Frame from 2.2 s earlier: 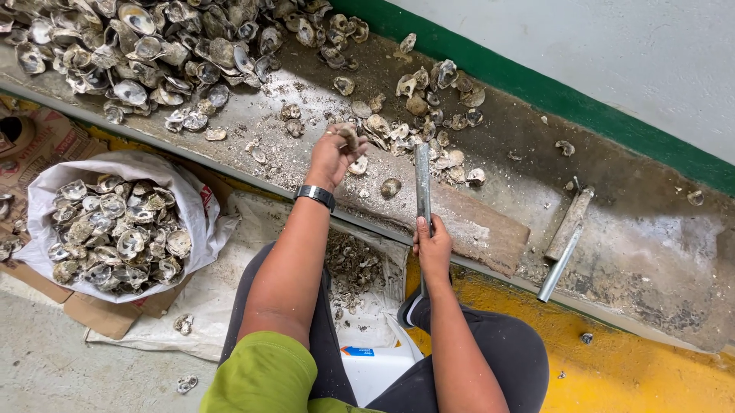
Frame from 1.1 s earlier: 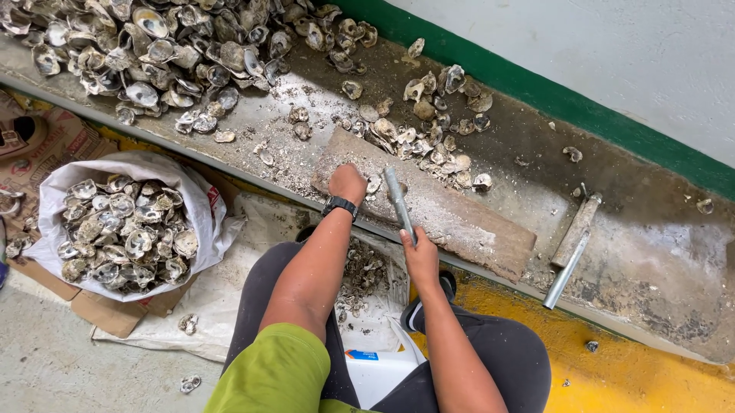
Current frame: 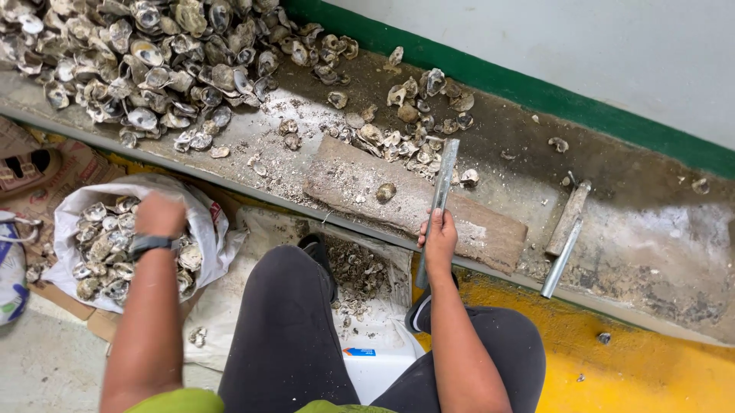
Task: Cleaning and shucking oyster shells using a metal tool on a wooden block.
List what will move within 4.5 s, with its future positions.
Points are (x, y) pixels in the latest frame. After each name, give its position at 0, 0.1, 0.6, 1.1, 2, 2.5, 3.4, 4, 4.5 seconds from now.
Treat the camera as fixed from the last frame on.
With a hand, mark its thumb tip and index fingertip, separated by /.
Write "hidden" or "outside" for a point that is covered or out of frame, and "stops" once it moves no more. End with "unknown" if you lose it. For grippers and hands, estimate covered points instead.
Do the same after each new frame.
metal pipe tool with spike: (438, 211) (442, 212) (447, 211) (442, 211) (418, 201) (404, 210) (405, 207) (439, 222) (419, 230)
round brownish oyster shell: (386, 193) (386, 193) (389, 187) (381, 170) (377, 164) (377, 174) (377, 175) (363, 149) (147, 240)
left hand: (175, 201)/(167, 203) (143, 217)/(128, 219) (393, 202)/(389, 181) (377, 170)/(378, 162) (373, 166)/(371, 162) (370, 173)/(366, 174) (371, 176)/(366, 175) (378, 160)/(367, 160) (150, 239)/(141, 250)
right hand: (438, 209)/(426, 213) (441, 209)/(429, 211) (448, 208)/(436, 210) (440, 210)/(430, 216) (417, 217)/(416, 223) (405, 224)/(413, 228) (407, 223)/(414, 235) (438, 215)/(429, 226) (408, 231)/(417, 235)

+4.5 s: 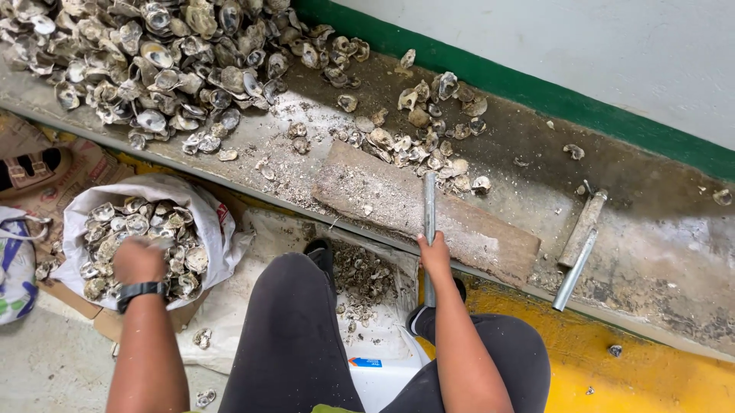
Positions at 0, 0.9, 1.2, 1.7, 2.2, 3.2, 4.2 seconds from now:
metal pipe tool with spike: (430, 233) (427, 230) (426, 232) (426, 237) (425, 231) (426, 229) (415, 219)
pale cream oyster shell: hidden (378, 119) (394, 165) (283, 172) hidden hidden hidden
gray cupped oyster shell: hidden hidden hidden hidden hidden (381, 148) (374, 189)
left hand: (162, 242)/(153, 252) (381, 131)/(385, 123) (389, 164)/(397, 155) (286, 176)/(288, 167) (337, 246)/(346, 235) (367, 129)/(380, 136) (369, 183)/(361, 183)

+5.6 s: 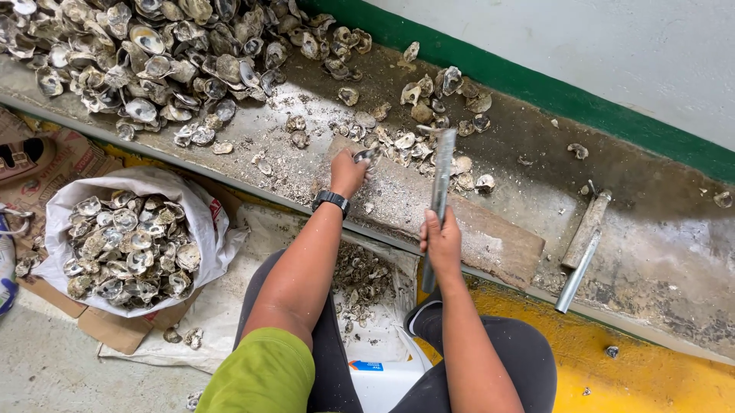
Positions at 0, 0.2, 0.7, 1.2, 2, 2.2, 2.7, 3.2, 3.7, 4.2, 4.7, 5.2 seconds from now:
metal pipe tool with spike: (438, 209) (440, 212) (429, 223) (419, 229) (477, 223) (468, 224) (466, 222) (449, 212) (430, 214) (423, 213) (460, 202) (415, 213)
gray cupped oyster shell: (365, 155) (370, 152) (360, 152) (191, 221) hidden hidden hidden hidden hidden hidden hidden hidden
rough gray and white oyster shell: (449, 80) (449, 80) (449, 80) (449, 80) (449, 80) (452, 73) (427, 103) (377, 175) (383, 174) stops
left hand: (364, 164)/(362, 162) (373, 155)/(368, 154) (354, 147)/(352, 149) (181, 227)/(186, 224) (418, 103)/(419, 81) (447, 89)/(455, 66) (407, 115)/(421, 109) (370, 184)/(368, 179) (374, 188)/(371, 164) (375, 187)/(373, 164) stops
right hand: (428, 210)/(424, 213) (431, 213)/(427, 216) (422, 222)/(420, 231) (410, 226)/(415, 233) (486, 210)/(475, 214) (478, 209)/(467, 213) (474, 208)/(463, 212) (438, 208)/(440, 210) (420, 225)/(427, 232) (419, 227)/(423, 229) (441, 216)/(442, 219) (409, 230)/(423, 229)

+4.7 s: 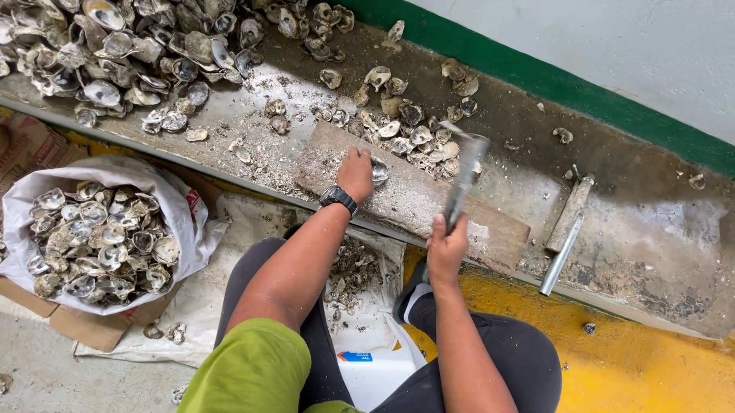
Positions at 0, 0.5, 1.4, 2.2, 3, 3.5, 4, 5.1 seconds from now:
metal pipe tool with spike: (457, 201) (408, 209) (400, 212) (425, 233) (422, 237) (429, 201) (409, 202) (409, 209)
rough gray and white oyster shell: (377, 172) (378, 168) (374, 168) (378, 151) (376, 134) (368, 163) stops
left hand: (362, 175)/(365, 154) (365, 177)/(367, 152) (361, 173)/(366, 152) (381, 172)/(365, 150) (381, 140)/(382, 139) (361, 163)/(361, 154) stops
right hand: (438, 216)/(437, 218) (401, 227)/(416, 225) (397, 233)/(409, 236) (417, 220)/(416, 231) (416, 225)/(414, 237) (420, 215)/(424, 220) (403, 219)/(410, 227) (402, 224)/(412, 226)

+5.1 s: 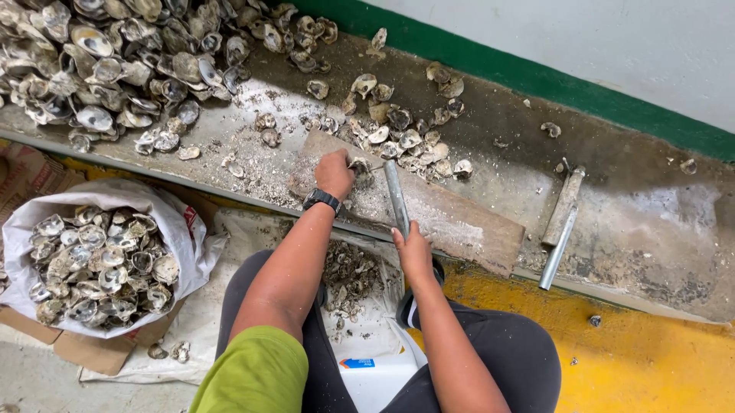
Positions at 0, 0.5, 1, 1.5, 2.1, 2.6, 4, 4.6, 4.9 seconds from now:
metal pipe tool with spike: (400, 212) (395, 214) (395, 216) (407, 237) (417, 202) (414, 202) (415, 202) (428, 216) (404, 240)
left hand: (348, 169)/(348, 161) (350, 172)/(348, 166) (348, 171)/(348, 164) (349, 167)/(348, 160) (351, 170)/(346, 164) (363, 165)/(365, 160) (352, 170)/(353, 167) stops
right hand: (394, 228)/(405, 229) (394, 234)/(409, 233) (393, 237)/(405, 239) (395, 227)/(396, 235) (412, 214)/(412, 222) (409, 216)/(411, 222) (409, 218)/(411, 224) (418, 226)/(410, 234) (402, 227)/(395, 237)

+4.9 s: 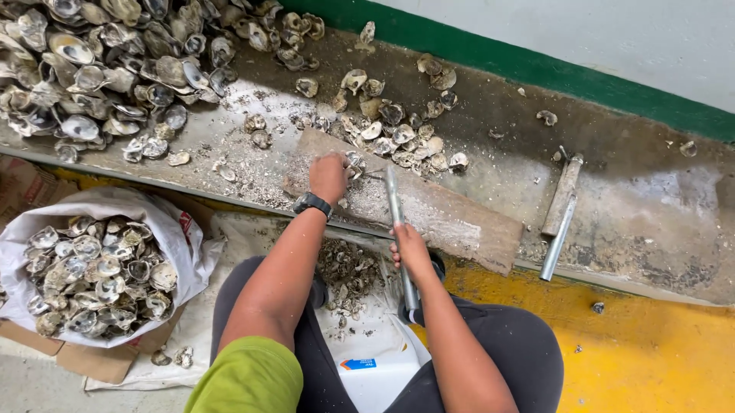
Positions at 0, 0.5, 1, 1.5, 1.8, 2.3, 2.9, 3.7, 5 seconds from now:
metal pipe tool with spike: (401, 239) (393, 199) (406, 190) (419, 204) (416, 197) (407, 195) (400, 203) (422, 205) (403, 223)
left hand: (350, 171)/(347, 167) (347, 171)/(342, 170) (342, 165)/(341, 160) (343, 153)/(341, 140) (350, 166)/(356, 159) (329, 154)/(321, 153) (351, 177)/(331, 157) (345, 162)/(336, 162) (345, 163)/(337, 159)
right hand: (398, 225)/(391, 236) (389, 218)/(396, 227) (399, 212)/(400, 222) (414, 210)/(412, 212) (410, 211)/(409, 213) (403, 214)/(407, 217) (398, 219)/(405, 223) (410, 229)/(413, 224) (398, 224)/(400, 234)

